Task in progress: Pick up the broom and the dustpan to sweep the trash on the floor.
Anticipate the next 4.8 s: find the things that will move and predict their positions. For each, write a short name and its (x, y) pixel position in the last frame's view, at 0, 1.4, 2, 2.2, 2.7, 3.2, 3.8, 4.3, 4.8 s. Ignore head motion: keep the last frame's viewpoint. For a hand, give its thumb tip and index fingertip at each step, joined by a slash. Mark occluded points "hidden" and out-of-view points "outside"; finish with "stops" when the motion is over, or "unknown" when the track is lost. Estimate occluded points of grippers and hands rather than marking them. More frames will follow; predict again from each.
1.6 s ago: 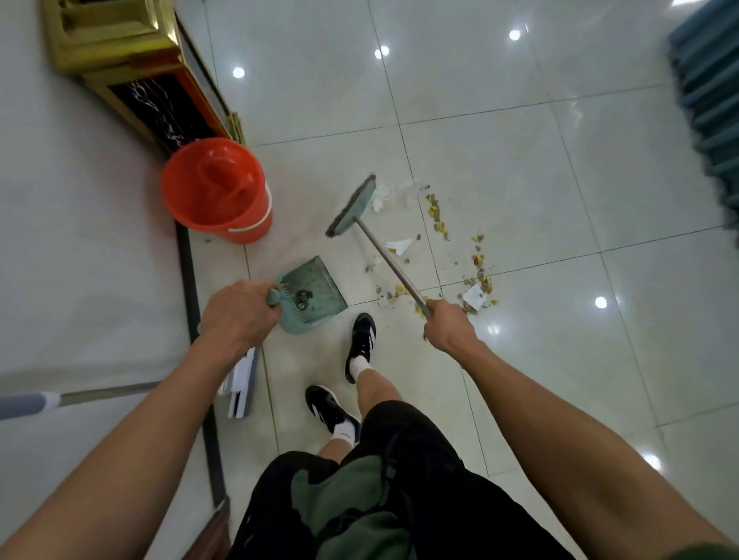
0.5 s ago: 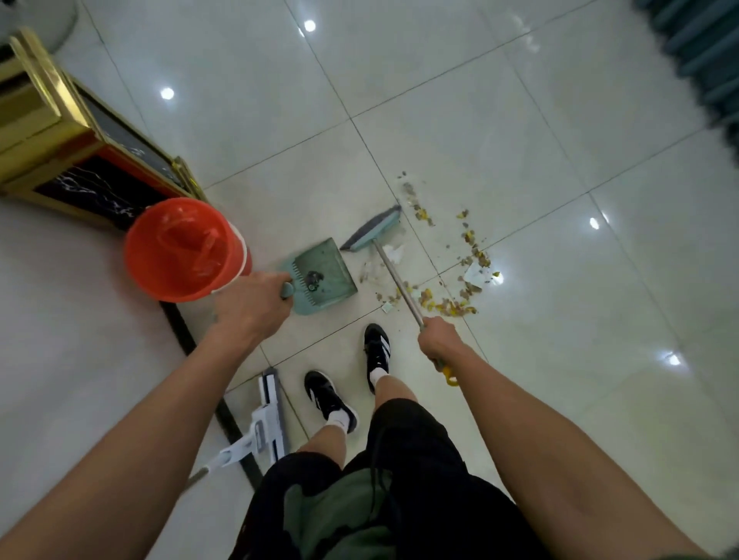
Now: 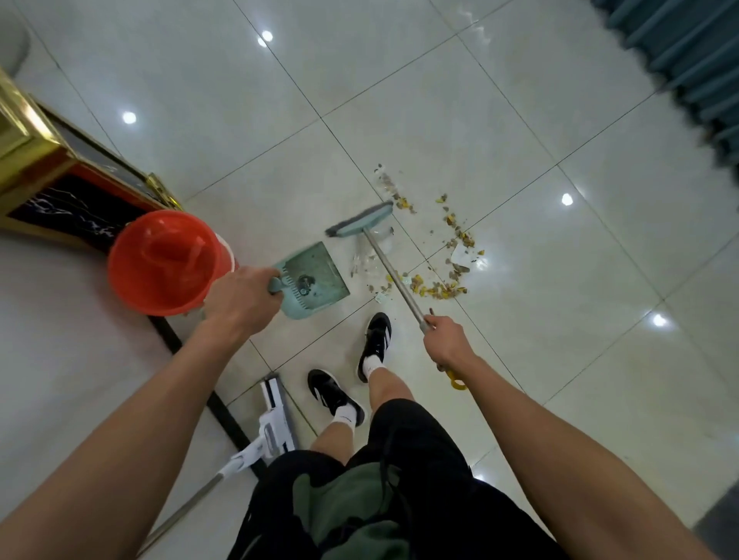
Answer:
teal broom with metal handle: (386, 263) (417, 254) (402, 303) (393, 307) (447, 298) (477, 254) (479, 263) (451, 321) (444, 312)
teal long-handled dustpan: (307, 282) (348, 233) (309, 338) (312, 344) (378, 334) (404, 321) (401, 316) (382, 326) (375, 332)
trash pile of paper and yellow scraps: (423, 254) (423, 254) (423, 254) (423, 254) (449, 276) (473, 275) (473, 275) (448, 286) (428, 281)
left hand: (278, 286)/(279, 283) (311, 253)/(309, 246) (277, 348)/(273, 344) (279, 360)/(278, 355) (350, 347)/(350, 340) (378, 330)/(378, 328) (381, 332)/(380, 327) (370, 346)/(369, 340) (355, 342)/(357, 335)
right hand: (431, 327)/(423, 319) (425, 323)/(424, 320) (454, 361)/(446, 356) (451, 358)/(445, 355) (516, 345)/(505, 340) (540, 336)/(543, 339) (521, 320)/(511, 307) (487, 379)/(475, 360) (489, 383)/(480, 360)

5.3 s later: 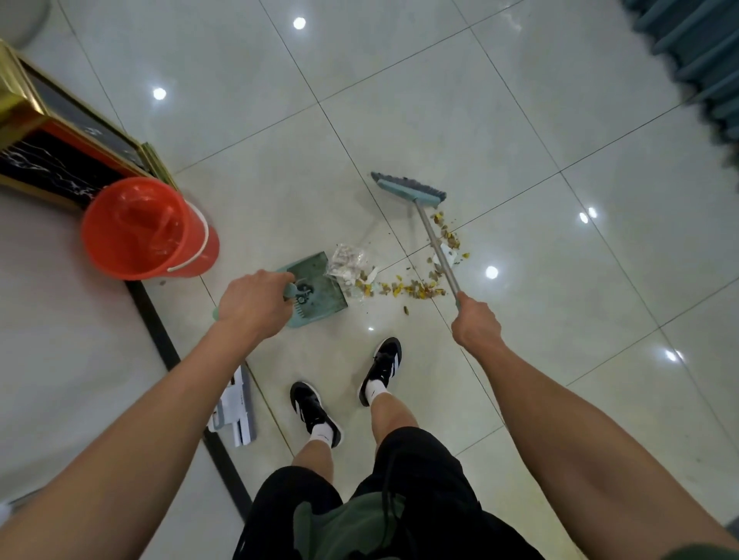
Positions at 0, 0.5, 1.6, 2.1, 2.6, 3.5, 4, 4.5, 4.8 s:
teal broom with metal handle: (433, 239) (465, 221) (477, 268) (485, 295) (399, 335) (419, 381) (365, 352) (385, 330) (368, 333)
teal long-handled dustpan: (309, 291) (348, 271) (365, 284) (368, 280) (317, 302) (301, 326) (296, 326) (280, 330) (277, 331)
trash pile of paper and yellow scraps: (395, 275) (395, 275) (411, 275) (415, 276) (375, 292) (367, 321) (347, 308) (336, 304) (324, 294)
left hand: (283, 294)/(290, 290) (326, 276)/(329, 276) (356, 286)/(356, 281) (353, 288)/(353, 283) (306, 328)/(311, 317) (279, 341)/(282, 332) (271, 342)/(274, 335) (246, 344)/(251, 337) (244, 344)/(242, 342)
right hand: (467, 320)/(461, 299) (479, 272)/(480, 268) (490, 350)/(486, 340) (474, 354)/(478, 349) (386, 392)/(391, 389) (402, 433)/(407, 430) (350, 400)/(350, 402) (393, 394)/(392, 393) (381, 383)/(381, 382)

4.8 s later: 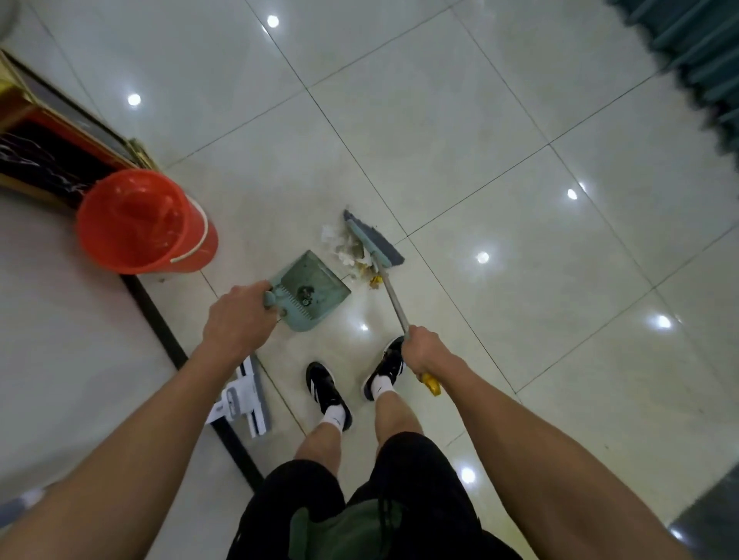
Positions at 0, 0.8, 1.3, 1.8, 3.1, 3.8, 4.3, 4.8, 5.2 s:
teal broom with metal handle: (391, 294) (335, 327) (346, 304) (294, 253) (314, 270) (308, 362) (316, 385) (313, 367) (278, 360)
teal long-handled dustpan: (306, 292) (279, 314) (256, 344) (253, 347) (241, 366) (242, 399) (253, 432) (268, 456) (295, 449)
trash pile of paper and yellow scraps: (351, 252) (284, 305) (247, 339) (244, 340) (229, 363) (235, 394) (245, 441) (260, 469) (284, 462)
left hand: (274, 307)/(272, 306) (248, 319)/(249, 317) (218, 349)/(223, 349) (215, 373)/(214, 381) (204, 401)/(205, 406) (225, 428)/(215, 421) (238, 464)/(235, 462) (255, 493)/(246, 485) (284, 494)/(283, 497)
right hand: (409, 341)/(408, 342) (386, 378)/(379, 376) (400, 358)/(399, 345) (356, 280)/(352, 275) (366, 290)/(365, 289) (376, 367)/(367, 362) (398, 388)/(388, 377) (393, 383)/(384, 358) (345, 366)/(340, 359)

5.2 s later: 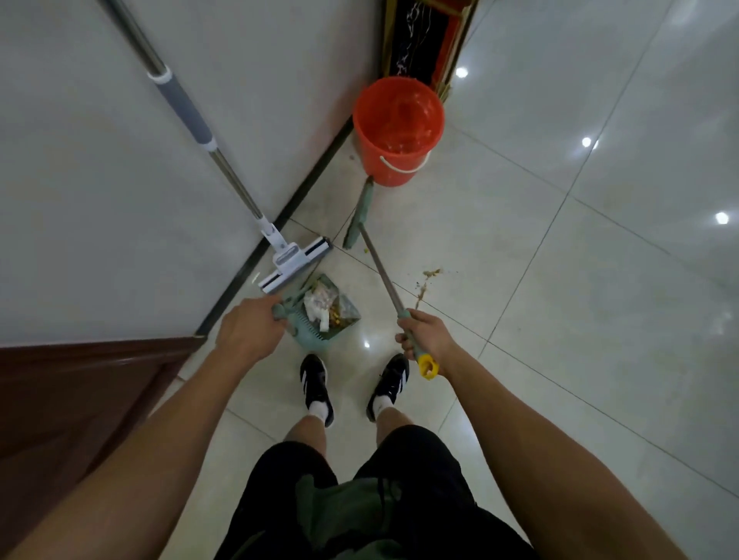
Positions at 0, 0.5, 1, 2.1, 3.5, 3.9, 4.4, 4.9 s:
teal broom with metal handle: (380, 268) (411, 284) (445, 359) (512, 324) (471, 426) (492, 432) (424, 434) (423, 434)
teal long-handled dustpan: (319, 313) (346, 310) (353, 345) (410, 365) (380, 421) (377, 422) (370, 421) (350, 440)
trash pile of paper and yellow scraps: (323, 306) (351, 304) (361, 341) (416, 359) (385, 417) (384, 416) (376, 416) (358, 430)
left hand: (284, 320)/(280, 321) (316, 329)/(310, 329) (326, 354)/(325, 353) (373, 371)/(372, 369) (355, 416)/(352, 418) (338, 419)/(338, 418) (339, 428)/(333, 425) (312, 440)/(307, 440)
right hand: (401, 324)/(399, 319) (442, 343)/(439, 337) (482, 423)/(476, 413) (548, 394)/(543, 385) (517, 523)/(509, 508) (515, 512)/(513, 499) (451, 506)/(451, 496) (490, 520)/(480, 510)

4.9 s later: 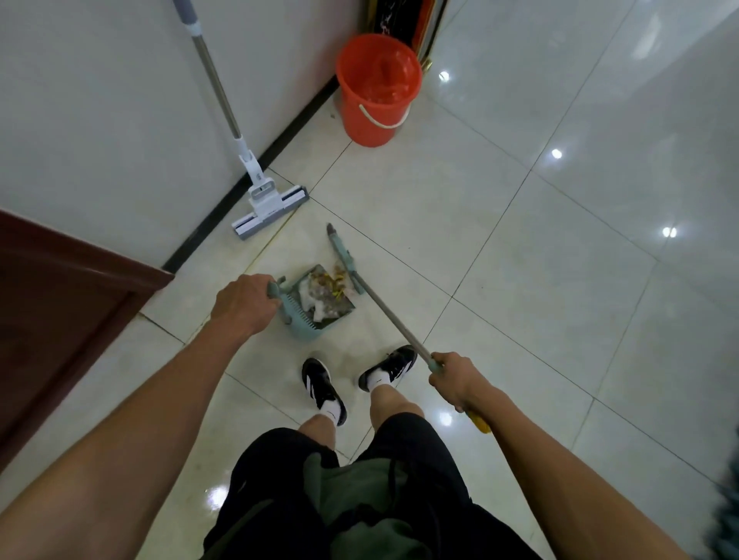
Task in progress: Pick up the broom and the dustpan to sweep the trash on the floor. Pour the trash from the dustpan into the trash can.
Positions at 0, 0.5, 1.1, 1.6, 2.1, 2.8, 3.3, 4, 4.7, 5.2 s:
teal broom with metal handle: (383, 307) (368, 308) (359, 315) (406, 276) (512, 230) (567, 199) (571, 153) (645, 80) (607, 46) (597, 12)
teal long-handled dustpan: (314, 303) (303, 301) (301, 307) (323, 276) (454, 207) (522, 157) (534, 108) (632, 21) outside outside
trash pile of paper and yellow scraps: (322, 294) (310, 294) (305, 301) (328, 269) (460, 199) (530, 151) (541, 101) (638, 9) outside outside
left hand: (277, 298)/(273, 298) (266, 301)/(261, 301) (272, 304)/(267, 306) (288, 280)/(281, 287) (398, 210)/(390, 224) (466, 167)/(457, 182) (479, 111)/(464, 130) (562, 49)/(558, 59) outside outside
right hand: (439, 376)/(431, 372) (406, 360)/(405, 352) (419, 379)/(408, 370) (463, 353)/(451, 338) (538, 294)/(531, 292) (589, 264)/(579, 259) (600, 210)/(594, 207) (660, 133)/(660, 135) (627, 76)/(623, 79) (615, 48)/(617, 48)

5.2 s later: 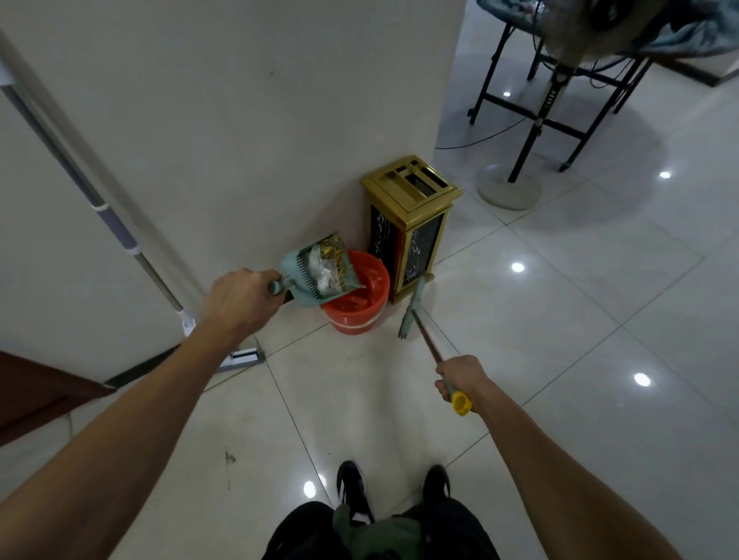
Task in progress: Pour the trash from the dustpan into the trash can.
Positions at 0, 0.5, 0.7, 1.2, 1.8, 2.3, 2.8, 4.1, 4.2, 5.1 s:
teal broom with metal handle: (425, 334) (443, 327) (449, 328) (451, 328) (449, 330) (449, 332) (449, 338) (461, 342) (462, 342) (472, 349)
teal long-handled dustpan: (319, 271) (349, 260) (356, 260) (362, 261) (364, 260) (364, 257) (373, 255) (394, 243) (395, 245) (400, 270)
trash pile of paper and yellow scraps: (327, 267) (357, 259) (364, 258) (369, 261) (371, 262) (370, 260) (380, 260) (420, 289) (420, 289) hidden
left hand: (284, 286)/(275, 286) (331, 280)/(326, 279) (345, 279)/(338, 278) (356, 288)/(351, 284) (357, 288)/(354, 283) (357, 293)/(356, 291) (365, 302)/(370, 300) (389, 309)/(387, 306) (390, 310)/(387, 309) (399, 329)/(399, 331)
right hand: (441, 374)/(441, 376) (464, 367)/(463, 368) (470, 368)/(468, 368) (474, 367)/(471, 368) (472, 367)/(469, 368) (471, 367)/(469, 368) (471, 372)/(470, 372) (482, 372)/(481, 372) (483, 372)/(482, 373) (495, 377)/(493, 377)

